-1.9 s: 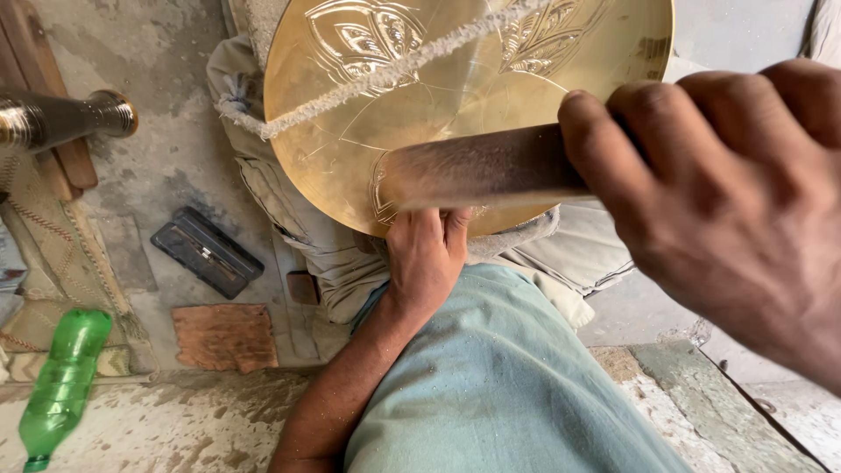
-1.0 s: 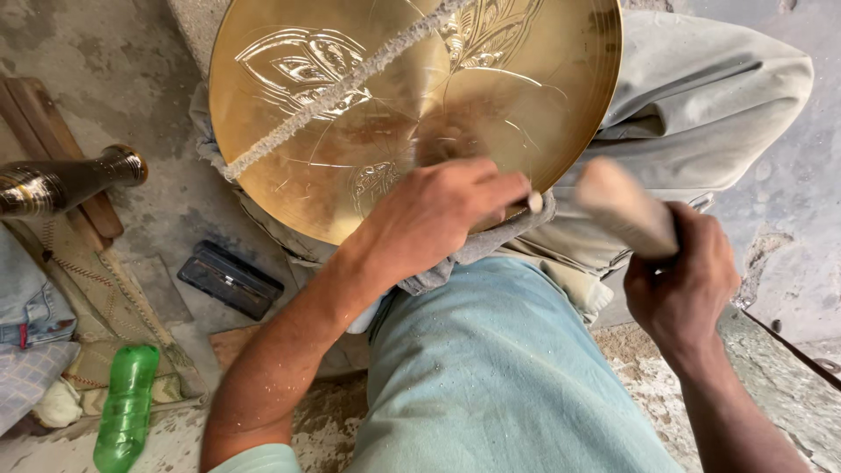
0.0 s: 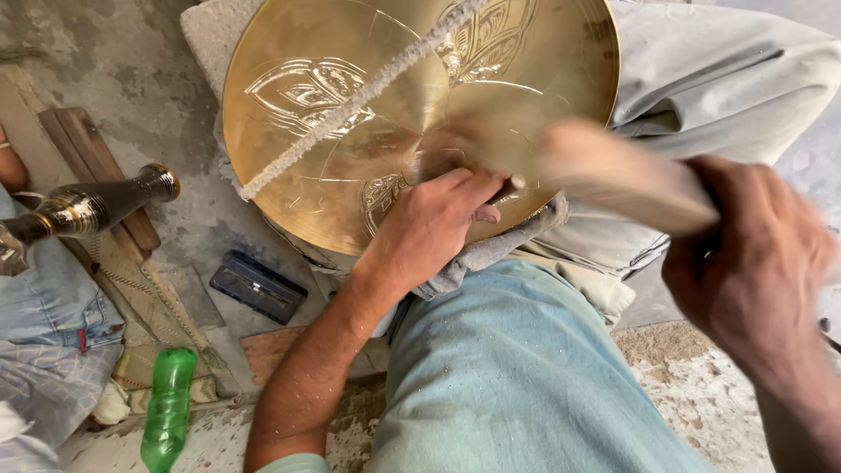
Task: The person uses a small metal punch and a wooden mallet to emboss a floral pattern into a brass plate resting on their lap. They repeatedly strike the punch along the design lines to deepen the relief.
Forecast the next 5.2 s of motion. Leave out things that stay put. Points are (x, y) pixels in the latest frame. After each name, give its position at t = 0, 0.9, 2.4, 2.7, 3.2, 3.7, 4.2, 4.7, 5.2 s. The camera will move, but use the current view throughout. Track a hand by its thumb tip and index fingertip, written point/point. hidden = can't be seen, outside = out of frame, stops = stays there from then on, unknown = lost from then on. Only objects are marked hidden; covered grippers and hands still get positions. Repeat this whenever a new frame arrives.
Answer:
wooden mallet: (650, 191) (635, 196) (595, 181) (655, 211) (675, 201) (744, 142) (531, 116) (767, 70) (749, 139)
small metal punch: (507, 188) (446, 191) hidden (503, 206) (448, 171) (487, 186) (422, 192) (438, 208) (239, 258)
left hand: (492, 207)/(500, 185) (468, 197)/(455, 181) (465, 208)/(469, 181) (473, 216)/(500, 192) (462, 196)/(446, 166) (466, 202)/(482, 171) (437, 203)/(419, 186) (446, 216)/(427, 207) (274, 243)/(259, 245)
right hand: (686, 223)/(698, 164) (681, 230)/(684, 177) (646, 186)/(640, 149) (629, 255)/(653, 210) (633, 241)/(674, 213) (657, 208)/(716, 156) (593, 151)/(578, 104) (670, 144)/(734, 84) (686, 171)/(713, 141)

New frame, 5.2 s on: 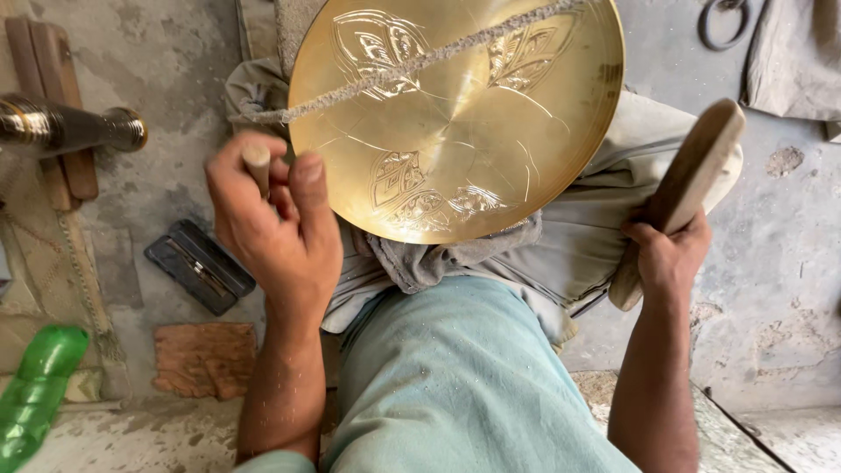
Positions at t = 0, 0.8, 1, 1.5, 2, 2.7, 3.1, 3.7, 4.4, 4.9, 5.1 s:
wooden mallet: (678, 200) (663, 228) (659, 224) (661, 225) (688, 191) (498, 118) (442, 156) (434, 130) (550, 173) (538, 156) (576, 177)
small metal punch: (260, 173) (246, 265) (229, 279) (245, 254) (421, 173) (415, 190) (412, 195) (408, 202) (426, 197) (440, 193) (436, 191)
left hand: (304, 165)/(279, 170) (259, 232)/(243, 234) (233, 255)/(226, 249) (261, 249)/(243, 229) (445, 189)/(423, 177) (436, 196)/(419, 196) (429, 207)/(415, 210) (430, 208)/(414, 213) (427, 208)/(413, 189) (451, 204)/(438, 180) (449, 199)/(465, 173)
right hand: (631, 218)/(653, 198) (621, 235)/(644, 216) (622, 228)/(644, 209) (621, 231)/(642, 213) (633, 218)/(673, 191) (571, 147)/(545, 87) (498, 137)/(464, 88) (541, 157)/(491, 86) (644, 204)/(601, 124) (619, 178)/(588, 110) (627, 195)/(610, 141)

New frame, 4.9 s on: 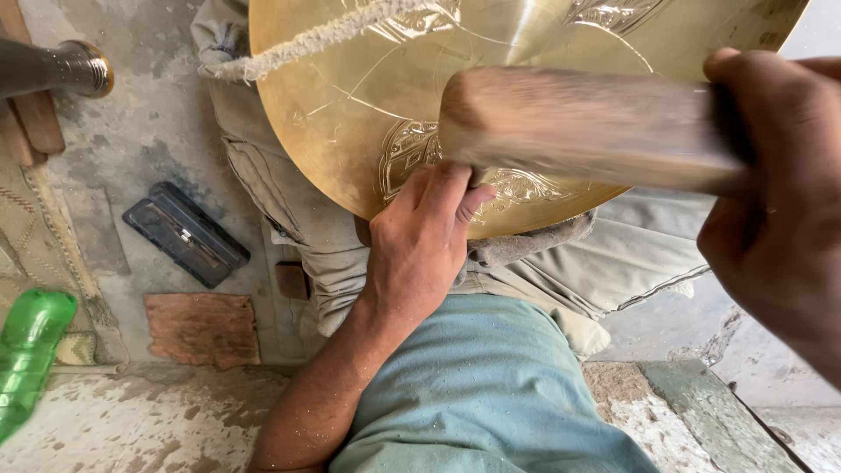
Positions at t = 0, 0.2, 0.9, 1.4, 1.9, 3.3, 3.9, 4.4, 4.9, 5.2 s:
wooden mallet: (631, 134) (672, 165) (722, 155) (605, 161) (710, 159) (782, 112) (732, 100) (708, 79) (636, 136) (643, 111)
small metal punch: (476, 177) (471, 175) (454, 166) (478, 169) (502, 173) (537, 166) (516, 152) (487, 158) (485, 162) (484, 165)
left hand: (489, 193)/(475, 160) (486, 183)/(513, 151) (484, 182)/(458, 160) (476, 189)/(460, 155) (522, 190)/(505, 156) (528, 187)/(538, 145) (519, 181)/(516, 141) (506, 178)/(491, 145) (507, 185)/(496, 142) (504, 180)/(487, 139)
right hand: (757, 177)/(744, 66) (746, 195)/(747, 116) (756, 195)/(756, 117) (746, 189)/(727, 110) (775, 207)/(759, 130) (752, 203)/(780, 162) (780, 168)/(753, 84) (754, 146)/(715, 54) (777, 145)/(736, 57) (767, 130)/(737, 50)

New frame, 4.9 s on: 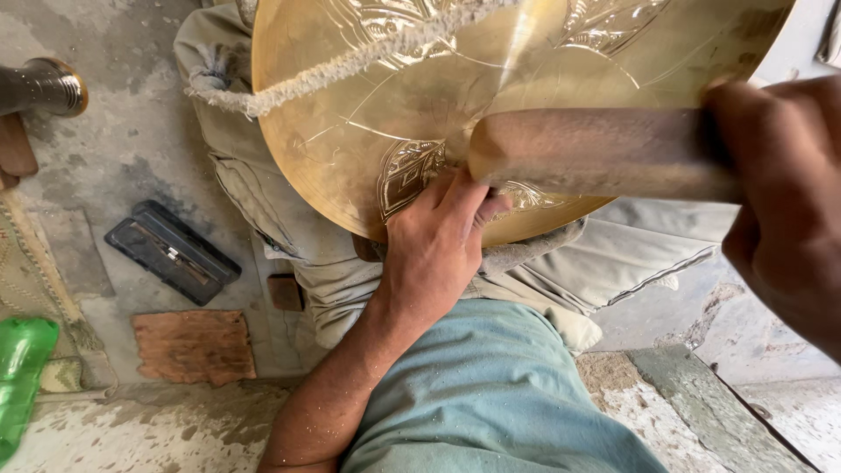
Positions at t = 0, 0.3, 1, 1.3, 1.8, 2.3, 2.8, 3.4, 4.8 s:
wooden mallet: (631, 154) (638, 132) (813, 128) (729, 104) (703, 109) (628, 169) (698, 140) (718, 121) (599, 173)
left hand: (507, 200)/(496, 160) (504, 196)/(487, 157) (509, 199)/(494, 164) (506, 200)/(488, 164) (506, 200)/(490, 169) (505, 202)/(490, 176) (491, 198)/(478, 167) (494, 202)/(482, 166) (491, 206)/(479, 166)
right hand: (762, 163)/(724, 84) (753, 149)/(725, 78) (752, 187)/(728, 112) (748, 165)/(731, 82) (757, 177)/(718, 99) (740, 196)/(681, 127) (721, 199)/(711, 117) (730, 197)/(705, 123) (699, 204)/(686, 123)

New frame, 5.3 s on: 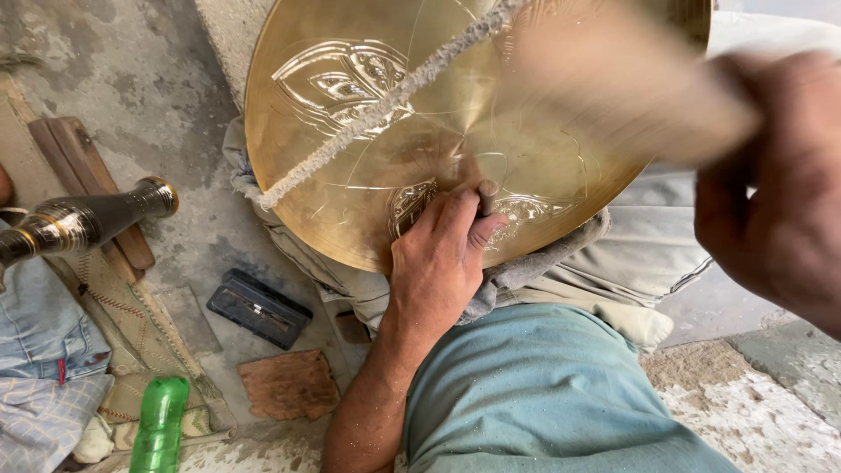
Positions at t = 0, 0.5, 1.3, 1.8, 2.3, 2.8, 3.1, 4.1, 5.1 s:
wooden mallet: (657, 99) (648, 96) (609, 120) (746, 125) (725, 149) (797, 148) (663, 176) (537, 216) (597, 147)
small metal punch: (486, 198) (483, 198) (478, 198) (532, 198) (540, 193) (538, 189) (528, 196) hidden hidden
left hand: (505, 218)/(483, 192) (503, 217)/(479, 190) (500, 219)/(478, 192) (531, 218)/(534, 175) (532, 213)/(542, 176) (533, 213)/(537, 172) (526, 214)/(524, 178) (476, 232)/(465, 225) (478, 216)/(449, 197)
right hand: (717, 162)/(713, 71) (692, 180)/(702, 72) (683, 171)/(692, 59) (769, 193)/(769, 131) (765, 173)/(755, 109) (730, 193)/(736, 138) (754, 207)/(731, 146) (694, 163)/(606, 110) (728, 155)/(644, 102)

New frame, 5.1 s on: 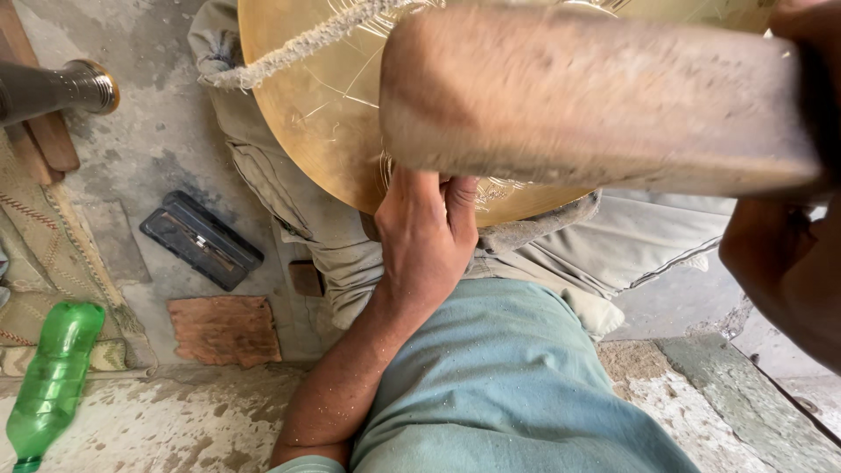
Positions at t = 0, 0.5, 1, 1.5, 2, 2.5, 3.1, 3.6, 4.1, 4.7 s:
wooden mallet: (631, 105) (594, 133) (614, 122) (691, 171) (817, 177) (788, 133) (753, 113) (668, 148) (761, 112) (672, 136)
small metal punch: hidden hidden (462, 177) (502, 139) (555, 148) (524, 158) (524, 153) (524, 155) (514, 152) (499, 168)
left hand: (475, 168)/(448, 141) (475, 183)/(464, 167) (489, 174)/(473, 153) (521, 159)/(506, 120) (531, 171)/(557, 124) (515, 182)/(526, 141) (531, 179)/(523, 138) (531, 177)/(527, 135) (520, 177)/(510, 142) (516, 179)/(502, 145)
right hand: (761, 139)/(706, 54) (754, 130)/(705, 40) (772, 135)/(748, 40) (783, 217)/(806, 135) (741, 204)/(803, 141) (749, 196)/(752, 131) (753, 171)/(751, 109) (762, 185)/(755, 122) (766, 172)/(759, 105) (766, 172)/(756, 105)

